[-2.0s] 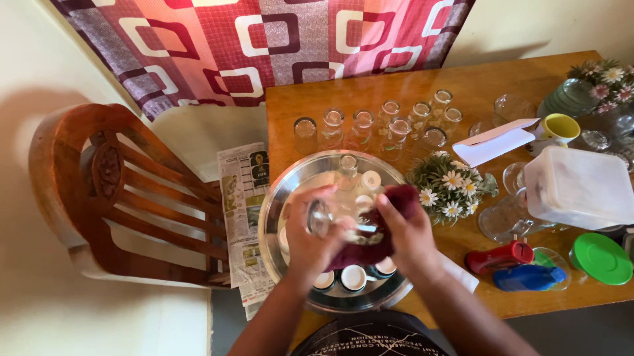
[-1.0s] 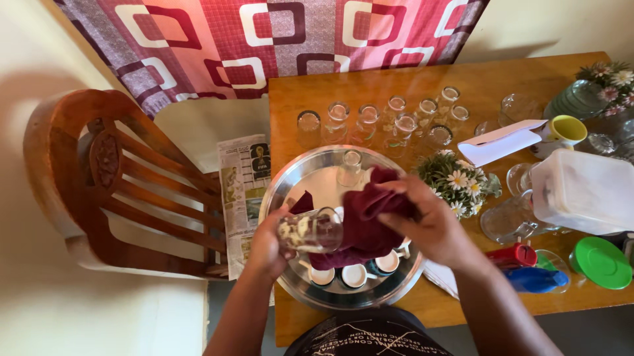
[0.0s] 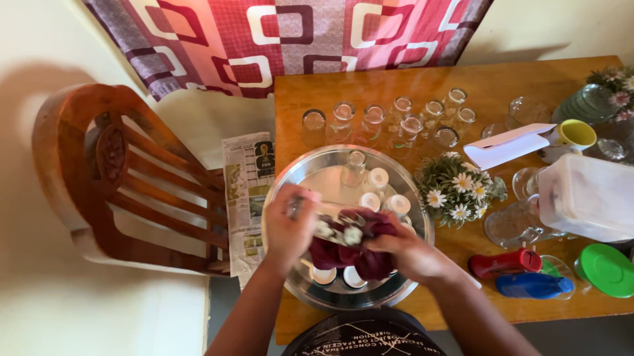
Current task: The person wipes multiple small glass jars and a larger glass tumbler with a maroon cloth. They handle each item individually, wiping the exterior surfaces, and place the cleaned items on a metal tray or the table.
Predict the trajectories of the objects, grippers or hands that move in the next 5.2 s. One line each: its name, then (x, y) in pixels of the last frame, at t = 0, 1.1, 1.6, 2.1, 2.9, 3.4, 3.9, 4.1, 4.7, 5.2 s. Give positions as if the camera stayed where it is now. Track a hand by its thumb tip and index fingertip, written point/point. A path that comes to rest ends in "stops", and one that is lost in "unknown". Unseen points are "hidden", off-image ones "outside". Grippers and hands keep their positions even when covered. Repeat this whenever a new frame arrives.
maroon cloth: (363, 249) (356, 241) (385, 249) (368, 247) (370, 239) (365, 218) (353, 217) (356, 221) (358, 239) (385, 214)
floral glass tumbler: (327, 222) (317, 225) (377, 245) (370, 228) (367, 230) (354, 215) (349, 213) (350, 216) (347, 229) (308, 163)
left hand: (315, 194)/(313, 196) (296, 208)/(294, 207) (365, 237)/(356, 227) (367, 215)/(351, 202) (369, 254)/(362, 202) (349, 225)/(350, 202) (321, 185)/(346, 216) (341, 212)/(343, 213) (320, 239)/(342, 233) (301, 196)/(291, 166)
right hand: (372, 244)/(360, 218) (377, 237)/(365, 227) (373, 258)/(369, 229) (404, 213)/(400, 192) (369, 222)/(382, 187) (372, 205)/(395, 184) (367, 223)/(384, 200) (375, 210)/(384, 194) (346, 231)/(336, 212) (406, 195)/(380, 188)

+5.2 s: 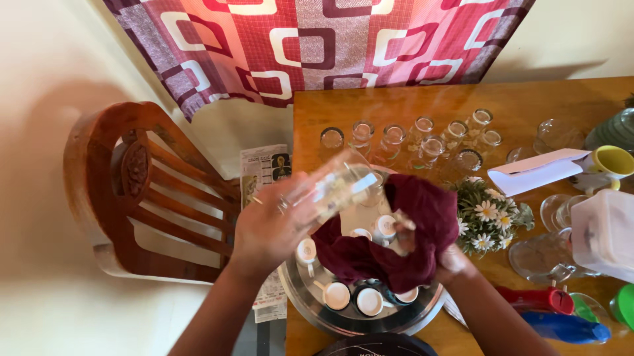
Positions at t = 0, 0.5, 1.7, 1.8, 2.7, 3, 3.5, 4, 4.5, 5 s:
maroon cloth: (406, 237) (397, 246) (386, 247) (387, 248) (400, 251) (410, 246) (395, 248) (423, 241) (417, 262) (403, 262)
floral glass tumbler: (332, 190) (358, 241) (388, 114) (386, 116) (401, 114) stops
floral glass tumbler: (369, 191) (369, 191) (369, 191) (369, 191) (370, 184) (353, 205) (352, 252) (374, 264) (386, 278) (374, 245)
left hand: (321, 219)/(312, 190) (354, 247)/(344, 233) (390, 123)/(385, 103) (390, 115)/(385, 100) (380, 196)/(370, 166) (363, 215)/(347, 189) (358, 265)/(347, 228) (392, 280)/(366, 235) (352, 243)/(404, 217) (392, 223)/(376, 193)
right hand: (430, 219)/(401, 208) (391, 245)/(409, 215) (410, 248)/(411, 230) (408, 248)/(410, 231) (448, 250)/(420, 240) (438, 254)/(433, 215) (401, 236)/(396, 204) (442, 220)/(427, 200) (413, 277)/(400, 238) (380, 294)/(399, 233)

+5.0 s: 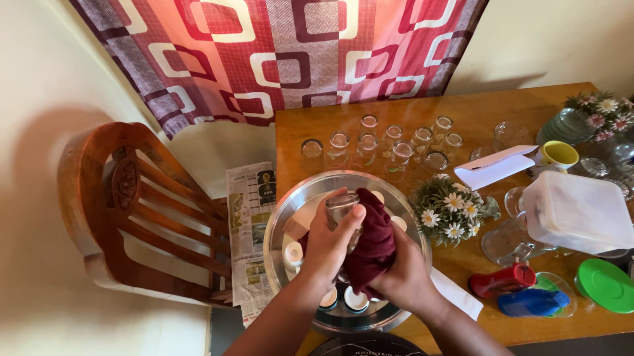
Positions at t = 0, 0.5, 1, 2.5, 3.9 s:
maroon cloth: (371, 245) (371, 270) (387, 259) (367, 277) (353, 273)
floral glass tumbler: (344, 229) (339, 248) (297, 226) (305, 257) (315, 238)
left hand: (356, 209)/(344, 191) (326, 201)/(349, 203) (258, 207)/(291, 204) (294, 206)/(340, 220) (285, 233)/(319, 222)
right hand: (353, 274)/(366, 222) (375, 247)/(347, 246) (407, 253)/(368, 225) (361, 261)/(358, 227) (331, 238)/(328, 219)

